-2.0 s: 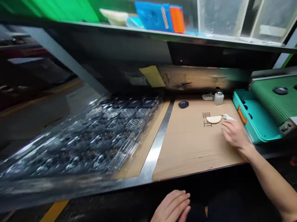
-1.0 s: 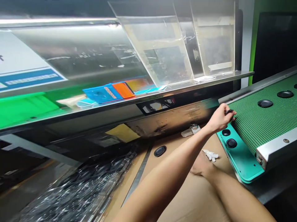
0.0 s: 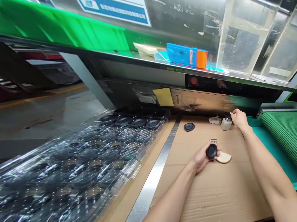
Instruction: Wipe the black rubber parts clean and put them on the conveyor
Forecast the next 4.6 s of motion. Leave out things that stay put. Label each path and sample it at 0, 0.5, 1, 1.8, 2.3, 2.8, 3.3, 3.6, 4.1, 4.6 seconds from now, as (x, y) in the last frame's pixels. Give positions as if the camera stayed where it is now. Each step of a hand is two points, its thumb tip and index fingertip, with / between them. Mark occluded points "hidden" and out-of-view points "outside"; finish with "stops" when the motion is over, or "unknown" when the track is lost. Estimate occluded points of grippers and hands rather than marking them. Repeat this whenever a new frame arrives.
black round rubber part: (212, 151) (210, 147) (206, 144) (208, 148) (209, 147) stops
small white wiping cloth: (232, 113) (228, 117) (214, 137) (210, 141) (211, 141) (231, 115) (229, 115) (229, 114) (228, 116) (228, 116)
left hand: (210, 141)/(217, 145) (208, 139)/(215, 142) (202, 138)/(210, 138) (205, 141)/(212, 141) (204, 141)/(211, 140) (206, 140)/(215, 142) stops
right hand: (232, 115)/(232, 114) (231, 117)/(229, 118) (217, 135)/(216, 135) (210, 146)/(208, 148) (214, 141)/(212, 142) (233, 115)/(232, 116) (231, 115)/(230, 116) (231, 113)/(231, 114) (231, 116)/(230, 117) (232, 115)/(229, 116)

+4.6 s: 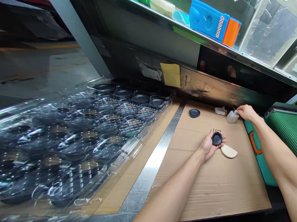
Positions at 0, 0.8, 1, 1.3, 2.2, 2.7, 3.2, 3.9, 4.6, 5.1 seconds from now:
small white wiping cloth: (236, 110) (224, 132) (218, 134) (218, 135) (239, 109) (235, 112) (242, 106) (213, 137) (233, 135) (231, 136)
right hand: (240, 111)/(237, 111) (228, 132)/(225, 131) (218, 137)/(214, 136) (216, 139)/(213, 139) (240, 110)/(237, 111) (239, 110)/(237, 111) (243, 107)/(243, 106) (215, 138)/(213, 138) (231, 133)/(228, 133) (228, 134)/(227, 136)

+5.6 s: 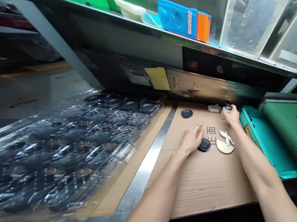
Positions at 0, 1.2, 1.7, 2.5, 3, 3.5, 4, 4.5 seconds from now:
small white plastic bottle: (226, 113) (214, 136) (216, 137) (208, 129) (202, 126) (201, 127) (203, 126) (199, 128)
metal pump cap: (228, 107) (216, 123) (219, 128) (232, 112) (221, 115) (220, 114) (222, 116) (231, 122)
thin metal dip tube: hidden hidden hidden (220, 122) (211, 121) (208, 119) (210, 121) (218, 116)
left hand: (203, 131)/(205, 126) (223, 142)/(218, 130) (224, 148)/(220, 134) (216, 135)/(210, 124) (209, 132)/(203, 124) (209, 132)/(201, 120) (209, 132)/(200, 119) (203, 124)/(197, 116)
right hand: (223, 110)/(230, 104) (214, 125)/(217, 124) (217, 133)/(218, 122) (226, 115)/(229, 110) (216, 116)/(221, 112) (213, 117)/(217, 111) (215, 117)/(219, 110) (229, 119)/(230, 116)

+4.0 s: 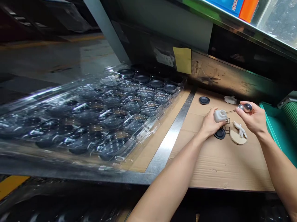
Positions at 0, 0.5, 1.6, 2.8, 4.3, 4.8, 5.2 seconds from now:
small white plastic bottle: (220, 116) (220, 117) (231, 119) stops
metal pump cap: (246, 108) (253, 116) (237, 126) (239, 130) stops
thin metal dip tube: (231, 111) (239, 108) (226, 115) (232, 117) (229, 117) (228, 117) (227, 117)
left hand: (225, 123)/(218, 109) (224, 113)/(218, 105) (233, 119)/(232, 122) (238, 121)/(236, 118) (237, 121)/(235, 120) (239, 121)/(236, 120) (234, 120)/(232, 122)
right hand: (238, 108)/(241, 103) (251, 112)/(251, 110) (233, 129)/(237, 122) (243, 125)/(235, 127) (237, 131)/(237, 125) (234, 132)/(236, 127) (235, 132)/(234, 126)

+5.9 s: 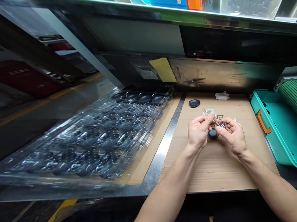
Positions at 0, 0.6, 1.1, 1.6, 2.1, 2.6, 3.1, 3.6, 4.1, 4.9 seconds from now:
metal pump cap: (223, 126) (228, 128) (224, 128) (233, 125) (234, 125) stops
thin metal dip tube: (208, 115) (198, 111) (209, 113) (221, 123) (224, 126) (224, 129) (226, 129) stops
left hand: (216, 112)/(216, 121) (201, 104)/(201, 113) (212, 111)/(215, 107) (221, 125)/(227, 120) (223, 128)/(229, 125) (225, 128)/(222, 132) (228, 128)/(225, 132) (227, 130)/(227, 132) (224, 121)/(225, 122) (226, 128)/(228, 132)
right hand: (216, 128)/(220, 122) (220, 129)/(225, 122) (229, 124)/(222, 123) (233, 122)/(229, 119) (231, 123)/(228, 121) (230, 123)/(228, 125) (230, 123)/(230, 127) (233, 120)/(232, 127) (237, 115)/(232, 123) (236, 118)/(233, 125)

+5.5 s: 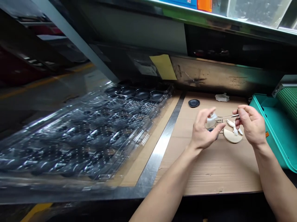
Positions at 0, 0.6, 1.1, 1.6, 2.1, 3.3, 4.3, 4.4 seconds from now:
small white plastic bottle: (211, 120) (206, 117) (207, 116) (203, 116) (204, 115) (206, 119) (204, 116) (205, 116)
metal pump cap: (240, 114) (210, 112) (209, 110) (209, 110) (206, 110) (210, 114) (211, 110) (211, 108)
left hand: (224, 124)/(216, 109) (214, 121)/(211, 112) (215, 120)/(210, 110) (213, 115)/(210, 107) (213, 115)/(210, 107) (214, 121)/(211, 111) (214, 118)/(210, 108) (214, 117)/(210, 107)
right hand: (240, 109)/(238, 108) (205, 115)/(207, 109) (207, 113)/(210, 107) (208, 114)/(211, 107) (205, 116)/(210, 110) (210, 118)/(211, 110) (210, 114)/(212, 106) (209, 113)/(211, 104)

